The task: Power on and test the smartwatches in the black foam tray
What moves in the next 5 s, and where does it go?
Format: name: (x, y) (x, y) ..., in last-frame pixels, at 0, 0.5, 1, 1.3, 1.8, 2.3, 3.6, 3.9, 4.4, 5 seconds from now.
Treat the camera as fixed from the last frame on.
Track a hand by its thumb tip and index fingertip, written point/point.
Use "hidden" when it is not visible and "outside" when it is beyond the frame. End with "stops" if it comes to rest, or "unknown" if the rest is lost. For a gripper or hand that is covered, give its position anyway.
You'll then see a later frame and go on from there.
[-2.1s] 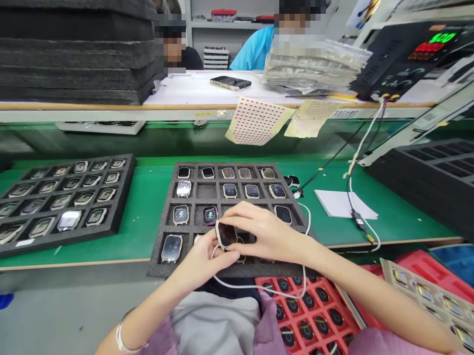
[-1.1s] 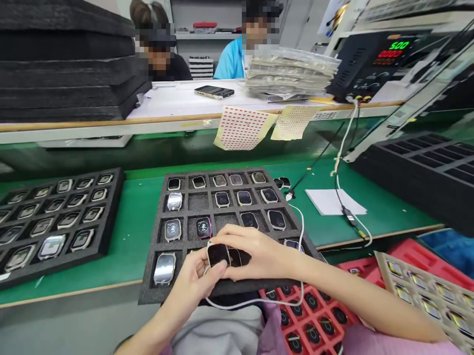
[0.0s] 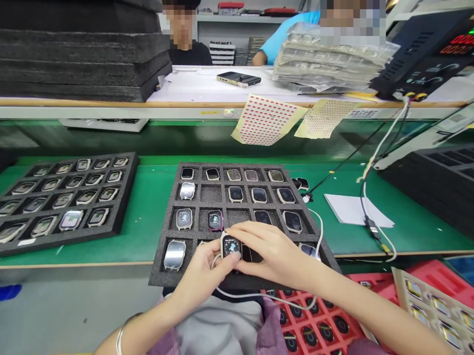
black charging dock with white cable: hidden hidden hidden (230, 287) (227, 260) (225, 241) hidden hidden hidden hidden
silver smartwatch: (231, 248) (230, 252) (231, 253) (230, 265) (230, 255) (248, 218) (243, 222) stops
silver smartwatch: (262, 218) (262, 218) (262, 218) (262, 218) (262, 218) (262, 218) (252, 253) (250, 252) (251, 253) (254, 255)
left hand: (242, 252)/(242, 253) (240, 256)/(248, 251) (241, 257)/(246, 254) (239, 268)/(239, 279) (237, 257)/(238, 264) (245, 259)/(242, 243) (268, 259)/(268, 248) (261, 254)/(266, 247) (262, 256)/(263, 259) (263, 259)/(267, 251)
right hand: (235, 257)/(225, 235) (233, 265)/(226, 238) (236, 274)/(225, 238) (240, 265)/(224, 249) (237, 281)/(221, 239) (243, 235)/(238, 212) (260, 261)/(246, 238) (256, 263)/(245, 239) (256, 265)/(245, 238) (257, 271)/(246, 240)

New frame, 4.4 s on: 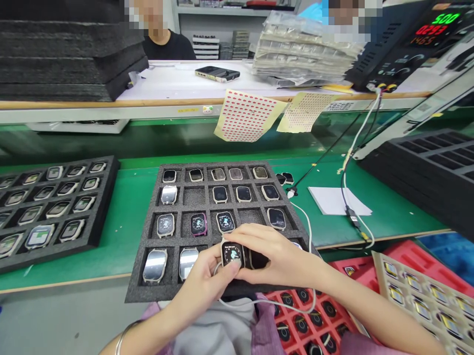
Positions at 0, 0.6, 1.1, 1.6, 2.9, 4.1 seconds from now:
silver smartwatch: (233, 254) (234, 257) (234, 257) (251, 222) stops
silver smartwatch: (276, 218) (276, 218) (276, 218) hidden (247, 258) (251, 262)
left hand: (241, 258)/(243, 260) (243, 260)/(248, 251) (245, 260)/(250, 251) (258, 281)/(256, 265) (260, 265)/(261, 259) (265, 267)/(268, 261)
right hand: (235, 268)/(224, 241) (236, 274)/(225, 243) (239, 275)/(228, 245) (262, 231)/(249, 206) (250, 273)/(242, 249) (253, 276)/(244, 247)

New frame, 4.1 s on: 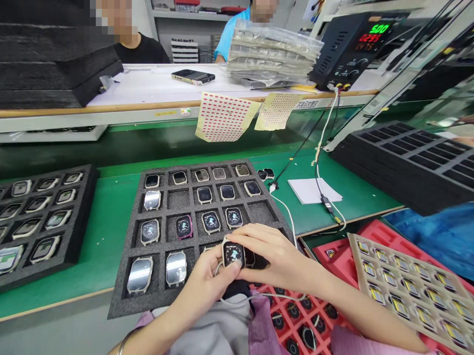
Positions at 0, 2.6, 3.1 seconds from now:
silver smartwatch: (233, 254) (264, 215) (264, 215)
right hand: (236, 267)/(226, 241) (240, 274)/(227, 247) (240, 277)/(227, 247)

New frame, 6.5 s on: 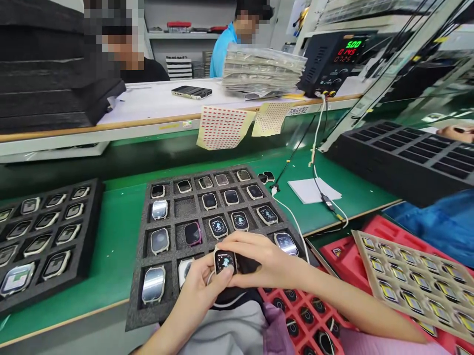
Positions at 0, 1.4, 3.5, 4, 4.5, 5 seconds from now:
silver smartwatch: (225, 263) (227, 264) (260, 245) stops
silver smartwatch: hidden hidden (221, 284) (200, 275) (197, 267) (196, 266)
right hand: (228, 279)/(217, 249) (229, 282)/(221, 249) (225, 281)/(222, 270) (204, 288)/(193, 262) (200, 281)/(190, 253) (201, 285)/(186, 250)

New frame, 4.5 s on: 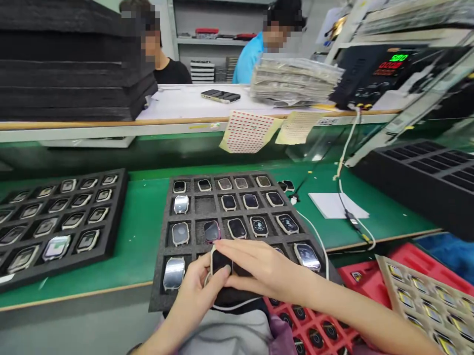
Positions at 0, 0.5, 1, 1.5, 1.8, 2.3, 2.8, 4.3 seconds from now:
black charging dock with white cable: hidden hidden hidden hidden hidden (216, 251) (175, 247) hidden
silver smartwatch: (221, 263) (220, 263) (223, 259) (227, 257) (227, 258) (242, 248) hidden hidden
silver smartwatch: hidden hidden hidden hidden hidden hidden (205, 265) (181, 252)
left hand: (230, 264)/(233, 252) (227, 264)/(234, 251) (231, 259)/(237, 249) (233, 257)/(238, 251) (234, 259)/(238, 250) (230, 269)/(227, 250) (186, 255)/(189, 244) (192, 252)/(200, 238)
right hand: (226, 277)/(216, 250) (225, 282)/(213, 245) (229, 281)/(216, 243) (230, 276)/(219, 244) (229, 278)/(220, 244) (242, 265)/(232, 238) (212, 274)/(209, 260) (187, 257)/(176, 246)

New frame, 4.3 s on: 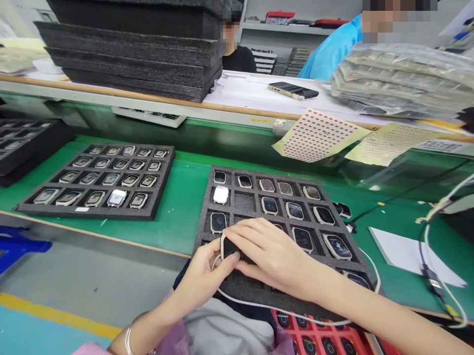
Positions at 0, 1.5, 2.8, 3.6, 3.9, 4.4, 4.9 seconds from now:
black charging dock with white cable: hidden (210, 239) hidden (201, 244) (199, 244) (200, 246) (201, 248)
silver smartwatch: (230, 247) (250, 260) (236, 278) stops
silver smartwatch: hidden hidden (212, 259) (223, 247) (227, 252) stops
left hand: (241, 251)/(247, 239) (224, 253)/(222, 233) unknown
right hand: (235, 253)/(225, 238) (251, 272)/(242, 247) (216, 265)/(202, 253) (227, 256)/(217, 236) (228, 249)/(215, 243) (229, 260)/(218, 246) (231, 261)/(219, 241)

